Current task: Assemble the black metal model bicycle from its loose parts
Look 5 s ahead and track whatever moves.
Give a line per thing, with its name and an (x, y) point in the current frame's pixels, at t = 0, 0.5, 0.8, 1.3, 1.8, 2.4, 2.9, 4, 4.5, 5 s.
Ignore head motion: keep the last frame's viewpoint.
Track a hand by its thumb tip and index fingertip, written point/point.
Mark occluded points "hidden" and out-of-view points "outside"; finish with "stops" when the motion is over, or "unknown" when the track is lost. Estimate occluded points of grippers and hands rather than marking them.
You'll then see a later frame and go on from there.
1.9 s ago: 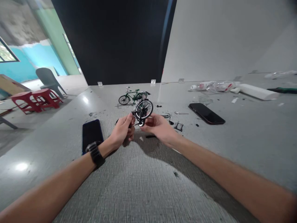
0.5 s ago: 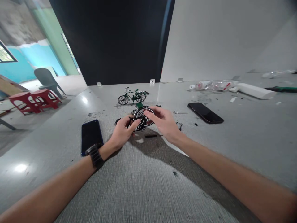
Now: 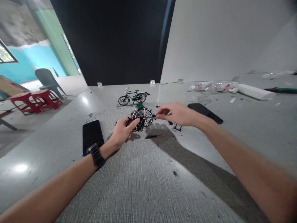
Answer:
small black bicycle stand: (177, 128) (175, 124) (170, 122) (166, 116) (151, 109) (151, 107) (148, 110) (148, 113) hidden hidden
left hand: (139, 119)/(136, 125) (140, 119)/(136, 126) (140, 120)/(137, 125) (139, 118)/(134, 125) (136, 115)/(135, 119) (135, 115)/(134, 119) (136, 115)/(135, 118) (138, 117)/(139, 121) (140, 119)/(138, 124) (141, 119)/(139, 125)
right hand: (154, 116)/(156, 117) (181, 128)/(177, 123) (174, 126)/(172, 122) (165, 115)/(169, 118) (154, 105)/(150, 103) (154, 107)/(151, 103) (151, 110)/(149, 110) (150, 113)/(147, 113) (148, 118)/(143, 117) (150, 116)/(144, 119)

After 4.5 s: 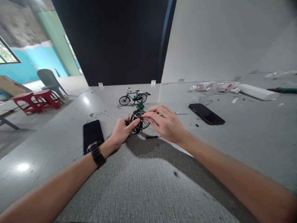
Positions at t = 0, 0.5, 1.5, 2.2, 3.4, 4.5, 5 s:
black model bicycle frame with wheel: (138, 121) (139, 121) (139, 121) (139, 117) (141, 119) (133, 114) (132, 120)
left hand: (140, 119)/(139, 125) (141, 120)/(139, 125) (141, 120)/(139, 125) (140, 120)/(138, 121) (136, 124)/(141, 116) (134, 115)/(129, 110) (133, 114)/(131, 116)
right hand: (148, 118)/(144, 117) (150, 117)/(144, 119) (151, 117)/(145, 119) (147, 119)/(143, 110) (150, 120)/(141, 114) (146, 120)/(147, 119) (153, 116)/(151, 117)

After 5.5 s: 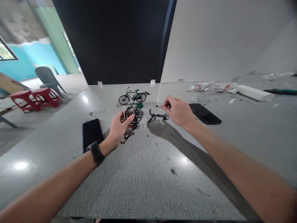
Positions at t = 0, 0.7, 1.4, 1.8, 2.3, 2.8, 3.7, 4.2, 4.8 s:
right hand: (160, 106)/(163, 105) (166, 108)/(160, 107) (166, 106)/(161, 109) (162, 107)/(157, 107) (165, 109)/(160, 113) (172, 102)/(165, 105) outside outside outside

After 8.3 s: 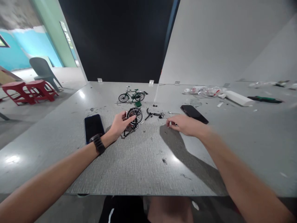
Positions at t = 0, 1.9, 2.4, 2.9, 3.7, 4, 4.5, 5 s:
right hand: (169, 126)/(168, 128) (164, 153)/(162, 154) unknown

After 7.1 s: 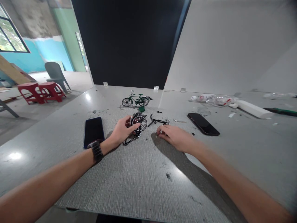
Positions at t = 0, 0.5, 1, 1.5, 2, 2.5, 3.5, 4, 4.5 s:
small black screwdriver: (163, 133) (164, 132) (157, 129) (157, 130) (157, 131) stops
left hand: (141, 123)/(137, 123) (140, 123)/(137, 122) (143, 126)/(141, 121) (143, 127)/(141, 121) (143, 127)/(143, 121) stops
right hand: (160, 134)/(159, 136) (155, 129)/(154, 131) (147, 125)/(147, 128) (147, 125)/(147, 129) (147, 126)/(147, 128) (148, 125)/(149, 133) (148, 127)/(150, 133) (148, 126)/(150, 134) (147, 127)/(149, 132)

